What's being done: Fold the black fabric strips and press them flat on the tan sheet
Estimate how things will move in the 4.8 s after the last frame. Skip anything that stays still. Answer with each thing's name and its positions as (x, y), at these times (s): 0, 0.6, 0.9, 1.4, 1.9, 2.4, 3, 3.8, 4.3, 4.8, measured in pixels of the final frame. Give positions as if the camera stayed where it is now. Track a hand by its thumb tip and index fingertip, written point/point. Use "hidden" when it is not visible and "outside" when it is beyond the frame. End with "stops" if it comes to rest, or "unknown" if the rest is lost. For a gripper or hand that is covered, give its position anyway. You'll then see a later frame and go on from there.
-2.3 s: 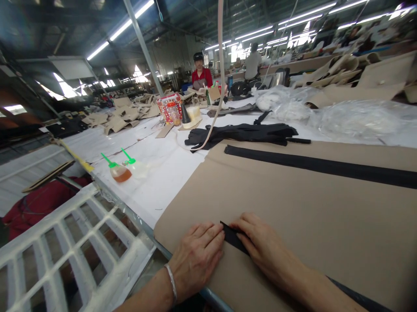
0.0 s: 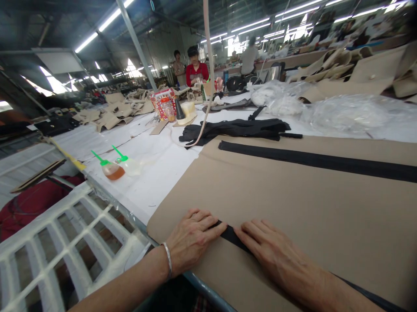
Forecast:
black fabric strip: (342, 284) (372, 303) (386, 308) outside outside outside outside outside outside outside
left hand: (223, 236)/(237, 227) (223, 240)/(245, 232) (220, 234)/(244, 232) (244, 248)/(258, 240) (268, 265)/(290, 248) (266, 263)/(288, 250) (267, 269)/(311, 263) (342, 308)/(386, 301) (328, 298)/(393, 310) (325, 294)/outside
right hand: (261, 243)/(245, 238) (287, 256)/(269, 253) (298, 263)/(282, 262) (297, 266)/(280, 260) (299, 266)/(285, 264) (325, 279)/(314, 284) (372, 308)/(346, 300) outside outside outside

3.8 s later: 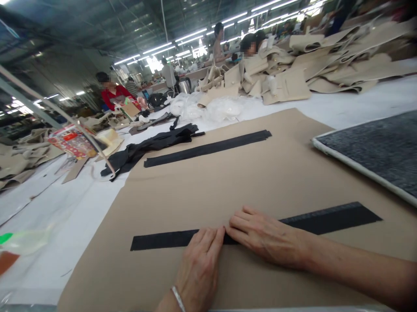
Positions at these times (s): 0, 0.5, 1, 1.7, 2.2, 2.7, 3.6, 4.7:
black fabric strip: (251, 230) (252, 234) (254, 234) (258, 233) (263, 232) (277, 233) (293, 237) (293, 239)
left hand: (221, 250)/(237, 228) (219, 248)/(242, 231) (218, 248)/(250, 231) (272, 249)/(293, 232) (271, 246)/(299, 230) (288, 241)/(305, 235) (306, 241)/(332, 232) (320, 246)/(352, 233)
right hand: (247, 236)/(245, 240) (271, 236)/(267, 238) (301, 236)/(291, 239) (310, 238)/(302, 240) (331, 240)/(327, 242) (356, 241)/(350, 246) outside/(392, 246) outside/(413, 226)

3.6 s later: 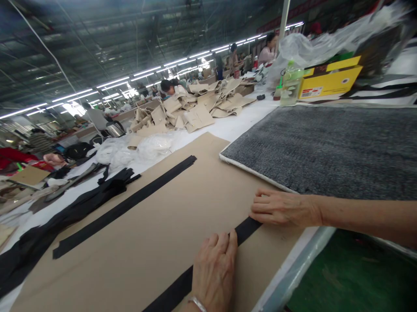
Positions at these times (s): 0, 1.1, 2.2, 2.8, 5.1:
black fabric strip: (218, 257) (220, 256) (219, 260) (214, 264) (160, 220)
left hand: (230, 253)/(242, 232) (239, 250)/(250, 225) outside/(172, 293) (199, 294)/(203, 265) (55, 265)/(58, 268)
right hand: (271, 219)/(266, 224) (289, 203)/(267, 204) (235, 284)/(214, 253) (225, 277)/(206, 261) (193, 192)/(196, 190)

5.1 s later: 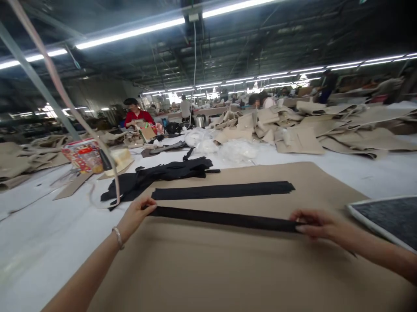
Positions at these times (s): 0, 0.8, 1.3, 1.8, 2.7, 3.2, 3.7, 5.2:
black fabric strip: (223, 218) (214, 194) (257, 182) stops
left hand: (167, 206)/(164, 208) (167, 188)/(168, 187) unknown
right hand: (305, 229)/(299, 226) (282, 183)/(275, 179) outside unknown

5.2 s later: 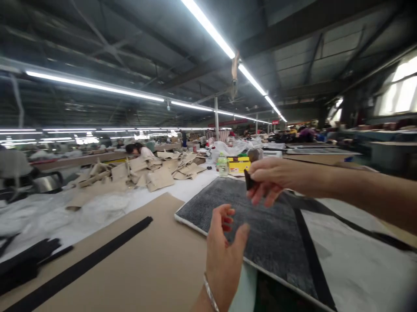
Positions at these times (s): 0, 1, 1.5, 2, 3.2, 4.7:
left hand: (251, 228)/(241, 213) outside unknown

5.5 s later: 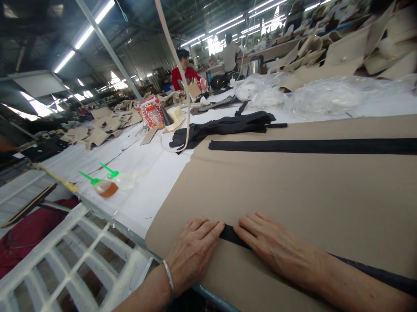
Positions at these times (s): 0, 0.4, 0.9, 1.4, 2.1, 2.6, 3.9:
black fabric strip: (339, 264) (355, 269) (366, 276) (376, 278) (385, 284) outside outside
left hand: (222, 239)/(235, 225) (225, 240)/(243, 226) (225, 240)/(248, 228) (230, 243)/(247, 232) (204, 232)/(220, 224) (275, 257)/(296, 246) (328, 284)/(374, 270)
right hand: (256, 239)/(248, 240) (272, 242)/(262, 246) (283, 248)/(271, 249) (298, 256)/(286, 257) (308, 259)/(297, 263) (325, 263)/(320, 269) outside

